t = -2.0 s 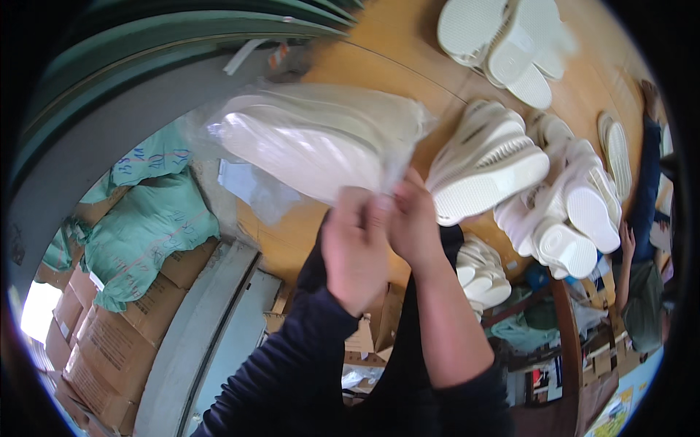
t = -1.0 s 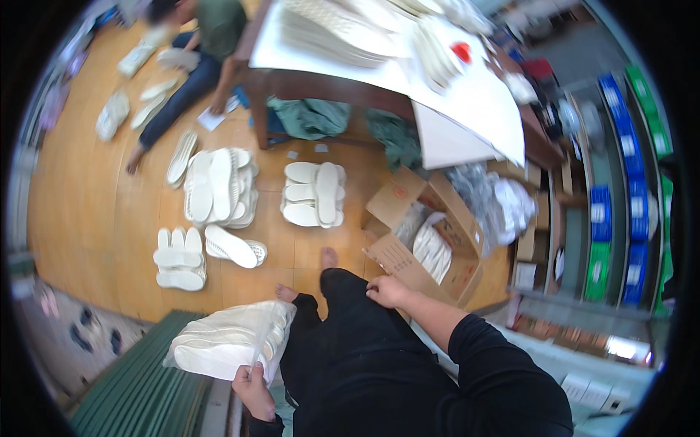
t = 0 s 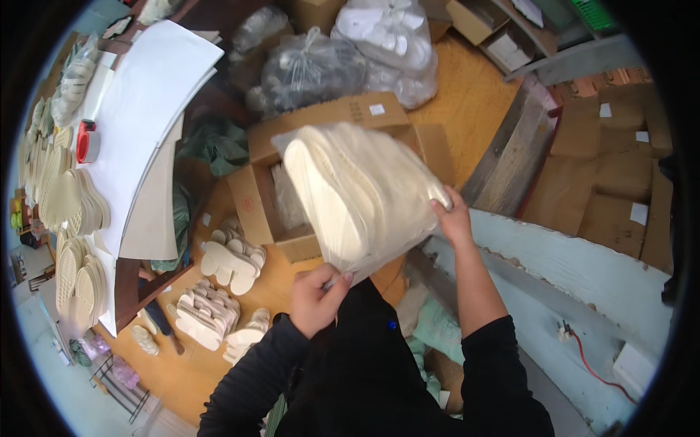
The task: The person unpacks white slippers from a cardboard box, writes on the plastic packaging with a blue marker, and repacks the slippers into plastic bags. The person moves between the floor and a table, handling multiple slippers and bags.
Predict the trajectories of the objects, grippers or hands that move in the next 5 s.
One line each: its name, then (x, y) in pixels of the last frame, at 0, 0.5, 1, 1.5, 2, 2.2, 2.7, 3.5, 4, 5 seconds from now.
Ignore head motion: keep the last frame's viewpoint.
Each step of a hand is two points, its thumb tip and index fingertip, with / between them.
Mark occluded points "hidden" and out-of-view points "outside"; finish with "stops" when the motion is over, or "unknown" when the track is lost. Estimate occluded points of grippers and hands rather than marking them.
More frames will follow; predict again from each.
clear bag packed with white soles: (361, 197) (365, 173) stops
blue marker: hidden hidden hidden hidden (369, 293) (380, 247) (387, 175) (376, 176) (380, 173) (392, 186)
left hand: (346, 279)/(336, 290) (268, 338)/(264, 347) (268, 357)/(272, 362) (227, 321)/(232, 323) (350, 320)/(342, 312) (376, 273)/(368, 285) (332, 309)/(329, 316) (336, 305)/(332, 313) (336, 306)/(333, 314) (335, 304)/(329, 307)
right hand: (430, 205)/(442, 190) (374, 297)/(378, 296) (370, 310)/(368, 305) (364, 321)/(366, 315) (386, 279)/(381, 269) (366, 242)/(368, 251) (372, 174)/(376, 170) (364, 177)/(367, 173) (368, 175)/(371, 171) (378, 188)/(381, 185)

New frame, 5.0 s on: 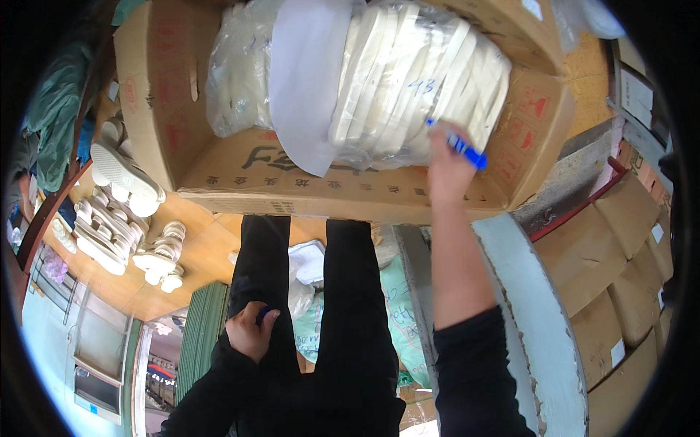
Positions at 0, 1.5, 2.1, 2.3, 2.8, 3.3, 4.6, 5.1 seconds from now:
blue marker: (459, 145) hidden (281, 402) hidden hidden hidden hidden hidden
clear plastic bag with white label: hidden (259, 274) (259, 274) (259, 274) (259, 274) (259, 274) (219, 244) (209, 263)
left hand: (275, 311)/(265, 311) outside (286, 410)/(296, 404) (281, 379)/(292, 375) (261, 299)/(261, 296) (288, 287)/(289, 288) (237, 314)/(249, 308) (211, 326)/(217, 327)

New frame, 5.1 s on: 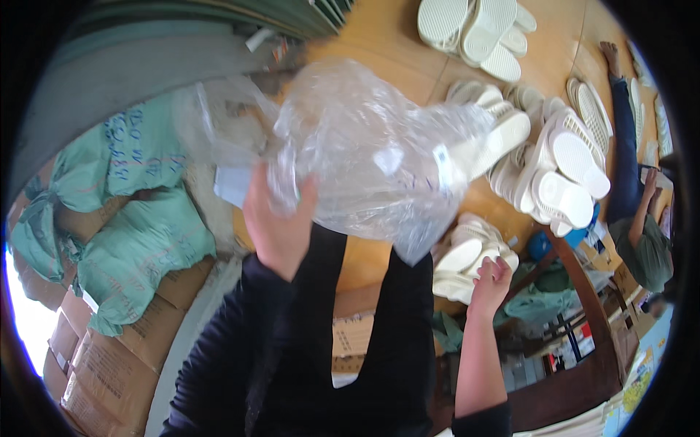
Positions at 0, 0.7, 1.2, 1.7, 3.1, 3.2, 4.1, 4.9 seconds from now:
clear plastic bag with white label: (372, 158) (342, 228) (315, 219) (345, 162) (399, 142) (404, 151) (413, 103) (410, 129)
stack of white soles: (465, 22) (465, 22) (465, 22) (465, 22) outside (474, 10) (392, 154) (391, 162)
left hand: (320, 185)/(299, 174) (279, 204)/(275, 161) (273, 249)/(254, 226) (338, 171)/(341, 171) (433, 139)/(425, 126) (417, 129)/(413, 128) (442, 194)/(462, 148) (413, 238)/(446, 184)
right hand: (482, 258)/(486, 253) (378, 299)/(383, 282) (397, 318)/(396, 288) (498, 129)/(499, 118) (425, 3)/(439, 21) (471, 7)/(465, 23) (413, 188)/(395, 166) (418, 179)/(397, 173)

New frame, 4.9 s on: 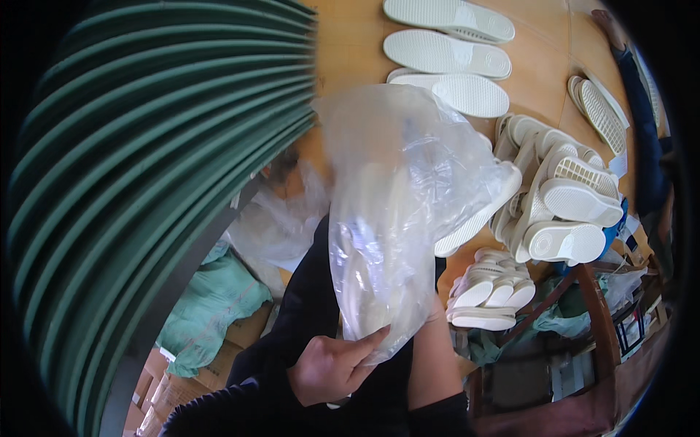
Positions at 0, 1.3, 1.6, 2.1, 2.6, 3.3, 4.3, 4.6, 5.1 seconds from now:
clear plastic bag with white label: (399, 208) (431, 256) (427, 251) (422, 238) (412, 208) (379, 175) (368, 128) stops
stack of white soles: (377, 257) (398, 249) (410, 243) (405, 235) (401, 207) (364, 171) (371, 132) (378, 146) (373, 136)
stack of white soles: (451, 94) (451, 94) (451, 94) (451, 94) (451, 94) (451, 94) (451, 94) (437, 89) (468, 115)
left hand: (366, 349)/(387, 317) (335, 272)/(334, 261) (349, 301)/(352, 303) (371, 316)/(373, 307) (359, 191)/(352, 169) (351, 155)/(345, 143) (366, 216)/(356, 202) (370, 219)/(358, 200) (374, 206)/(368, 200)
right hand: (397, 275)/(388, 259) (400, 297)/(408, 271) (406, 286)/(414, 264) (418, 288)/(421, 268) (432, 244)/(431, 229) (423, 287)/(463, 262) (452, 100)/(482, 85) (470, 101)/(506, 94) (497, 154)/(515, 148)

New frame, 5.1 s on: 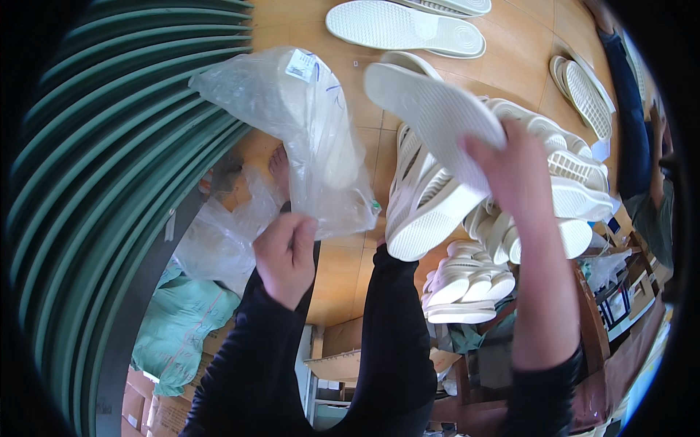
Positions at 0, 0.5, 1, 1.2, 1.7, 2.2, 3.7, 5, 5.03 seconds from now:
clear plastic bag with white label: (301, 131) (306, 134) (298, 143) (284, 145) (289, 140) (295, 133) (300, 145) (296, 124) (297, 123)
stack of white soles: (435, 115) (363, 282) (344, 249) (325, 188) (319, 143) (318, 133) hidden hidden hidden
stack of white soles: (406, 29) (406, 29) (406, 29) (406, 29) (406, 29) (406, 29) (319, 156) (304, 108) (305, 110)
left hand: (320, 225)/(312, 219) (325, 235)/(331, 207) (339, 247)/(344, 219) (339, 246)/(340, 222) (333, 240)/(338, 210) (339, 249)/(341, 231) (365, 238)/(362, 223) (372, 264)/(386, 234) (370, 267)/(385, 236)
right hand: (471, 149)/(492, 139) (388, 324)/(389, 312) (362, 279)/(364, 267) (347, 226)/(351, 218) (336, 176)/(347, 165) (404, 184)/(409, 182) (356, 213)/(364, 192) (453, 46)/(480, 49) (457, 22)/(493, 27)

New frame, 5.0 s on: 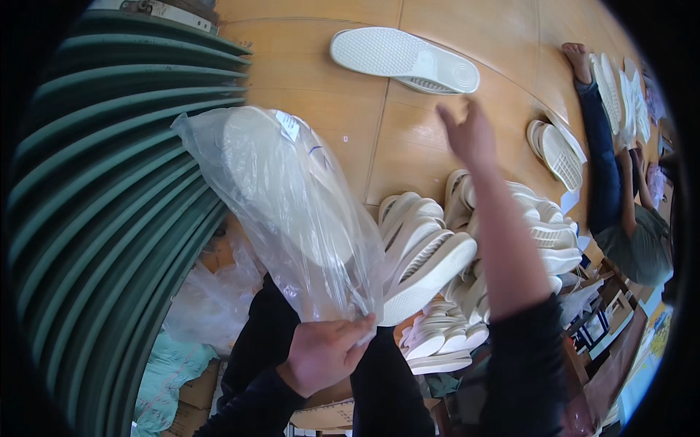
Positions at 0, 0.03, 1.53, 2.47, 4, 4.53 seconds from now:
clear plastic bag with white label: (290, 208) (291, 207) (272, 198) outside (468, 430) (465, 429)
stack of white soles: (405, 60) (405, 60) (334, 288) outside hidden hidden
left hand: (363, 342)/(376, 317) (361, 344)/(375, 318) (346, 341)/(343, 313) unknown
right hand: (442, 126)/(466, 126) (447, 98)/(479, 100) (346, 314)/(354, 285) outside outside outside

